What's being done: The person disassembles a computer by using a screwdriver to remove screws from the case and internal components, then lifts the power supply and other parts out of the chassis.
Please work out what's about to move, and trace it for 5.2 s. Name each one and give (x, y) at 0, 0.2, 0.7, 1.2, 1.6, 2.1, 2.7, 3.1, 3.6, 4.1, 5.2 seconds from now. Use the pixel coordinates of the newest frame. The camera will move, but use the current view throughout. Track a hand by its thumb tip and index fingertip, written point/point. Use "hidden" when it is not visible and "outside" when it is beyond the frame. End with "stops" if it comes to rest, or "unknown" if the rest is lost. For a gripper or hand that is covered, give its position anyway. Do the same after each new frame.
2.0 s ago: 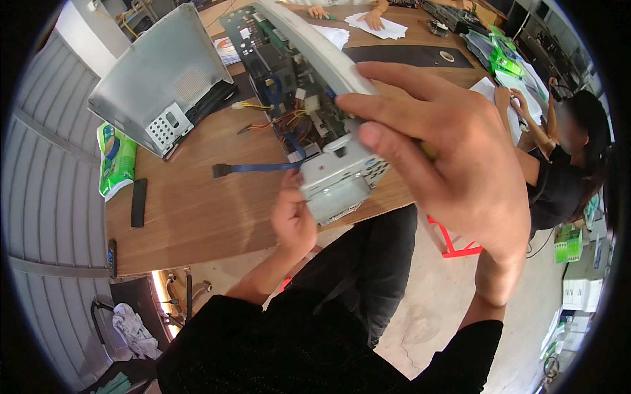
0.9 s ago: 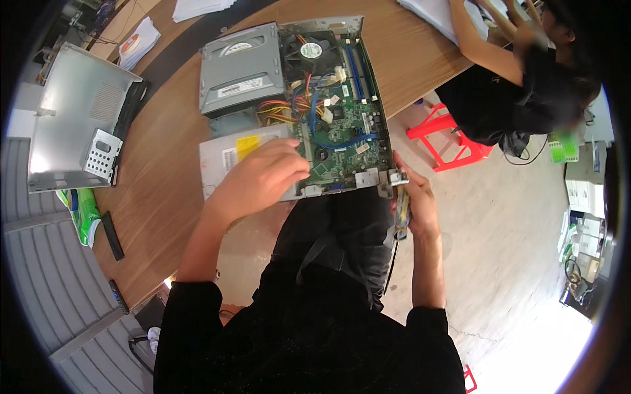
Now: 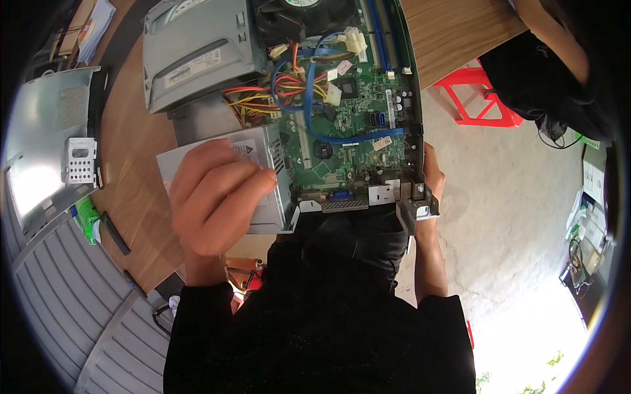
open desktop computer chassis: (291, 98) (295, 98) (290, 104) (284, 108) (288, 112) (287, 118) (284, 106) (279, 107) (284, 87) (270, 104) (270, 104)
yellow-handled screwdriver: (408, 241) hidden hidden hidden hidden hidden (415, 174) (410, 173) (448, 213) (487, 264) (485, 272)
left hand: (263, 187)/(267, 171) (269, 190)/(268, 177) (257, 206)/(252, 202) (246, 198)/(235, 200) (249, 195)/(232, 199) (217, 160)/(201, 165) (208, 160)/(197, 162) (227, 165)/(216, 166) (222, 160)/(225, 155) (357, 243)/(366, 244) (359, 262)/(364, 259)
right hand: (397, 167)/(414, 140) (400, 164)/(415, 140) (398, 160)/(412, 139) (406, 158)/(413, 143) (405, 157)/(413, 140) (400, 159)/(413, 142) (402, 160)/(411, 146) (397, 158)/(405, 146) (406, 153)/(408, 155) (531, 269)/(523, 266) (556, 299)/(550, 305)

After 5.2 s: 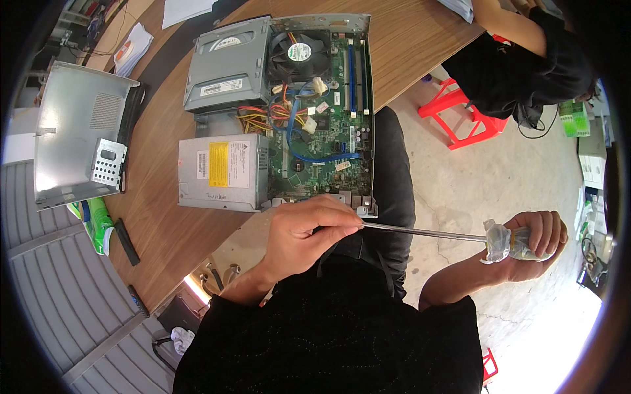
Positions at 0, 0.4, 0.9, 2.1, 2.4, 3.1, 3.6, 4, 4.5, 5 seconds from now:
yellow-handled screwdriver: (483, 239) (477, 199) (461, 109) (344, 93) (355, 104) (315, 110) (317, 108) (335, 79) (314, 93) (325, 93)
left hand: (353, 229)/(356, 223) (344, 210)/(350, 202) (346, 151)/(345, 146) (326, 125)/(327, 118) (330, 126)/(329, 117) (336, 118)/(331, 113) (330, 115)/(332, 101) (340, 116)/(347, 110) (338, 120)/(344, 108) (340, 121)/(348, 112)
right hand: (567, 238)/(562, 243) (555, 182)/(549, 180) (521, 96)/(508, 58) (337, 64)/(386, 24) (349, 126)/(385, 44) (363, 111)/(352, 67) (330, 59)/(331, 29) (365, 90)/(403, 48) (315, 79)/(347, 33) (352, 81)/(381, 32)

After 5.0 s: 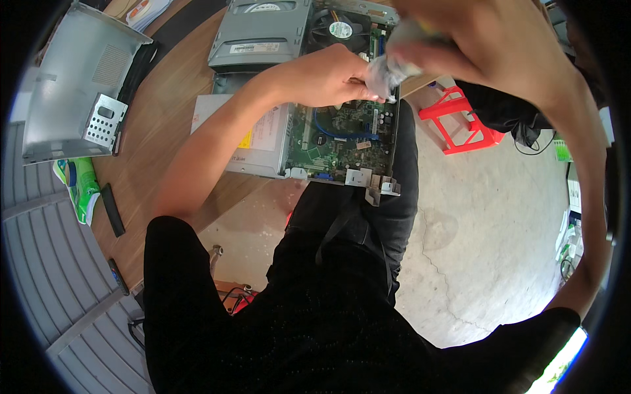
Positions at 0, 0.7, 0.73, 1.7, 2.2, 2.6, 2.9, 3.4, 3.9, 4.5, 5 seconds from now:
yellow-handled screwdriver: (394, 64) (398, 65) (403, 68) (401, 68) (405, 50) (405, 62) (399, 57) (396, 56) (384, 52) (475, 57) (458, 224)
left hand: (370, 101)/(378, 95) (373, 97)/(375, 96) (375, 98)/(379, 97) (376, 104)/(377, 99) (380, 103)/(375, 100) (380, 107)/(371, 98) (376, 105)/(371, 99) (373, 103)/(365, 95) (373, 102)/(370, 93) (370, 56)/(370, 51) (361, 36)/(364, 26)
right hand: (424, 60)/(452, 29) (415, 84)/(432, 27) (416, 84)/(434, 28) (440, 83)/(461, 34) (444, 84)/(468, 39) (441, 82)/(467, 41) (439, 84)/(466, 42) (427, 86)/(460, 43) (387, 76)/(420, 30) (540, 33)/(548, 67) (490, 228)/(482, 219)

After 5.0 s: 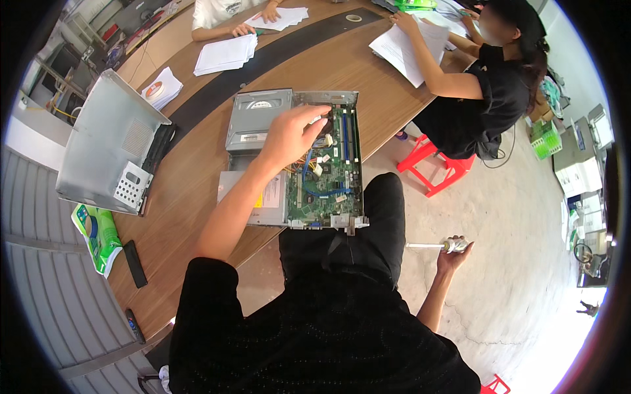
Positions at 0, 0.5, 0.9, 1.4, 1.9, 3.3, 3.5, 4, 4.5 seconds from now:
open desktop computer chassis: (293, 160) (293, 160) (291, 162) (273, 131) stops
yellow-handled screwdriver: (444, 245) hidden hidden hidden hidden (401, 228) stops
perforated metal drive bracket: (132, 185) (132, 185) (132, 185) (132, 185) (135, 182) (255, 174) (261, 172) (262, 171) (273, 171)
left hand: (325, 120)/(327, 112) (264, 145)/(264, 133) (264, 186)/(260, 177) (200, 135)/(194, 123) (120, 181)/(121, 178) (240, 193)/(242, 174) (267, 177)/(250, 164) (278, 188)/(264, 154) (290, 189)/(291, 151)
right hand: (473, 238)/(463, 234) (388, 198)/(395, 204) (379, 191)/(386, 196) (368, 183)/(373, 189) (373, 184)/(377, 191) stops

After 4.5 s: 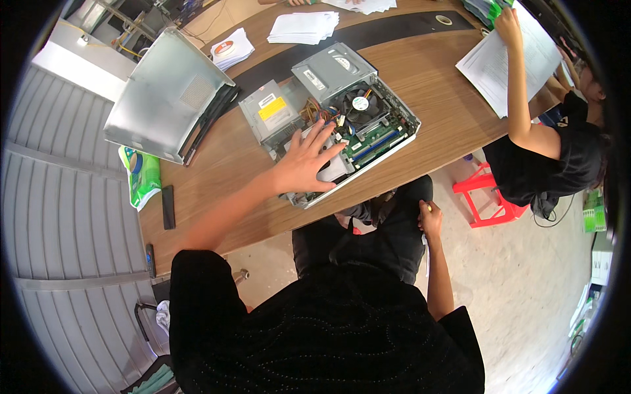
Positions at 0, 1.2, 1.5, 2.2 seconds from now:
left hand: (332, 184)/(343, 146) (327, 184)/(342, 143) (310, 167)/(312, 126) (121, 128)/(126, 120)

